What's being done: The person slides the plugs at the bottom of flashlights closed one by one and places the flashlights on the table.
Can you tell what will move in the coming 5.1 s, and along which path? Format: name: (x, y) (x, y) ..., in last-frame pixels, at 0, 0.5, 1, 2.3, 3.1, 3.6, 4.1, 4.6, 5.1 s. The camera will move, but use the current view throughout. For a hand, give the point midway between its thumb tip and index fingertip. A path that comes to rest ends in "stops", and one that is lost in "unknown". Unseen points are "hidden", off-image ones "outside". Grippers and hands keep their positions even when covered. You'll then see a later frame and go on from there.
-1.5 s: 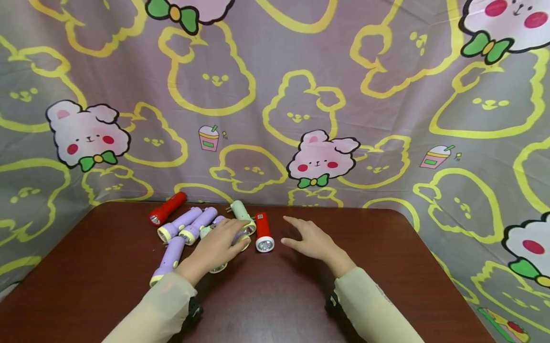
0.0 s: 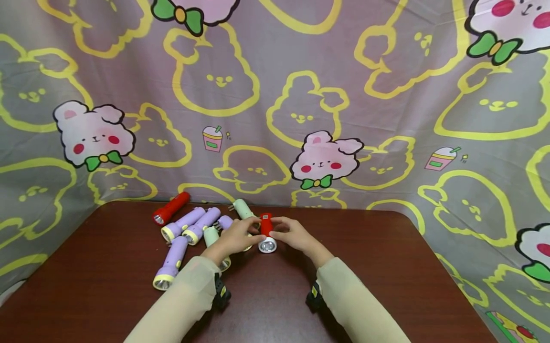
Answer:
red flashlight with white rim: (266, 232) (267, 234) (268, 233) (275, 230) (278, 229) (279, 232) (283, 243) (287, 249) (289, 258)
left hand: (263, 229) (264, 232) (265, 233) (272, 229) (274, 232) (276, 237) (278, 247) (281, 254) (281, 263)
right hand: (270, 227) (269, 229) (270, 227) (278, 222) (281, 221) (283, 224) (285, 233) (289, 237) (291, 246)

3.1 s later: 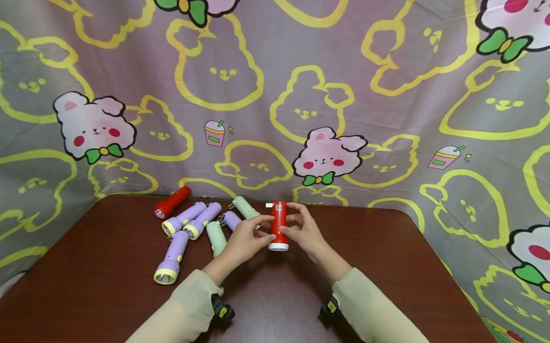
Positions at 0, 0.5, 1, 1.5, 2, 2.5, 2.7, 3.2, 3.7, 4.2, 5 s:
red flashlight with white rim: (279, 226) (281, 229) (285, 239) (288, 245) (290, 254) (287, 261) (287, 262) (284, 264) stops
left hand: (275, 228) (277, 233) (280, 243) (283, 250) (283, 260) (270, 247) (269, 238) (278, 241) stops
right hand: (283, 217) (285, 220) (287, 229) (290, 234) (292, 242) (290, 246) (290, 248) (286, 251) stops

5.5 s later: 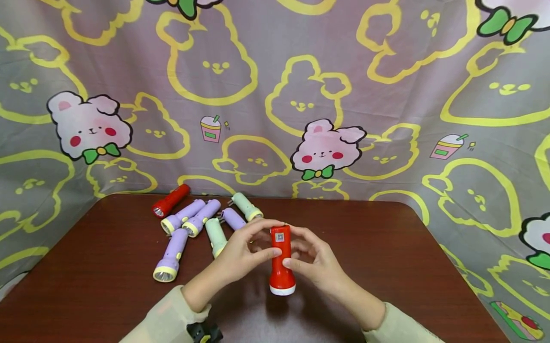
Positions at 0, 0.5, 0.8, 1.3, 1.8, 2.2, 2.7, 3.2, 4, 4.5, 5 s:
red flashlight with white rim: (281, 259) (286, 259) (292, 258) (304, 257) (319, 258) (329, 259) (337, 264) (345, 270) (347, 274) stops
left hand: (282, 240) (286, 239) (290, 238) (300, 238) (314, 238) (322, 240) (329, 247) (336, 253) (337, 258) (336, 261) (334, 261)
right hand: (283, 247) (288, 246) (293, 244) (304, 244) (318, 245) (326, 248) (332, 253) (340, 257) (342, 262) stops

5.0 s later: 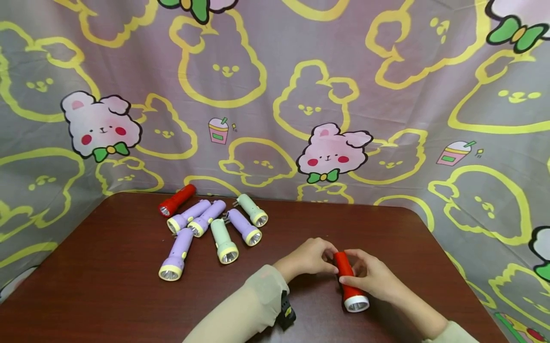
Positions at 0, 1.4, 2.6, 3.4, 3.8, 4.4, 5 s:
pale green flashlight with yellow rim: (252, 210) (252, 210) (255, 211) (262, 214) (264, 214) (274, 221) (273, 221)
left hand: (338, 265) (287, 236) (254, 203) (264, 212) (264, 206) (274, 218) (274, 222)

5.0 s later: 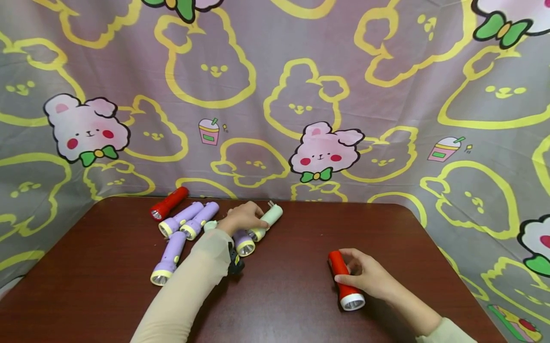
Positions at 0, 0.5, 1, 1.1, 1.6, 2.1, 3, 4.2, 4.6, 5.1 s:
pale green flashlight with yellow rim: (266, 222) (264, 214) (258, 211) (258, 211) (255, 211) (250, 216) (245, 229) (264, 246) (273, 249) (279, 247)
left hand: (267, 223) (264, 214) (259, 212) (258, 211) (255, 212) (250, 218) (244, 230) (263, 247) (273, 250) (280, 248)
right hand: (337, 266) (337, 266) (338, 266) (338, 266) (337, 266) (338, 267) (345, 254) (321, 234) (308, 230) (290, 225)

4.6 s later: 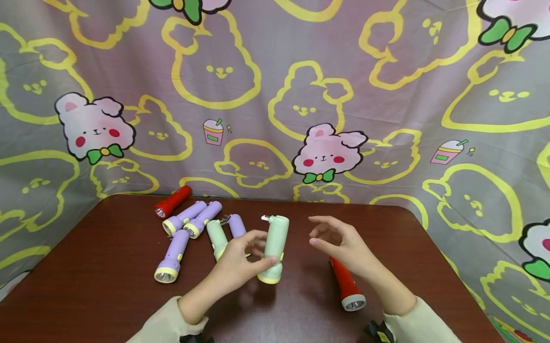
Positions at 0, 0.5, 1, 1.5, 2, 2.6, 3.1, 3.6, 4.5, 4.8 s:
pale green flashlight with yellow rim: (274, 250) (280, 248) (284, 249) (285, 251) (287, 251) (286, 256) stops
left hand: (275, 251) (282, 249) (286, 250) (286, 253) (289, 253) stops
right hand: (309, 232) (292, 226) (285, 227) (282, 230) (284, 231) (281, 235) (281, 236) stops

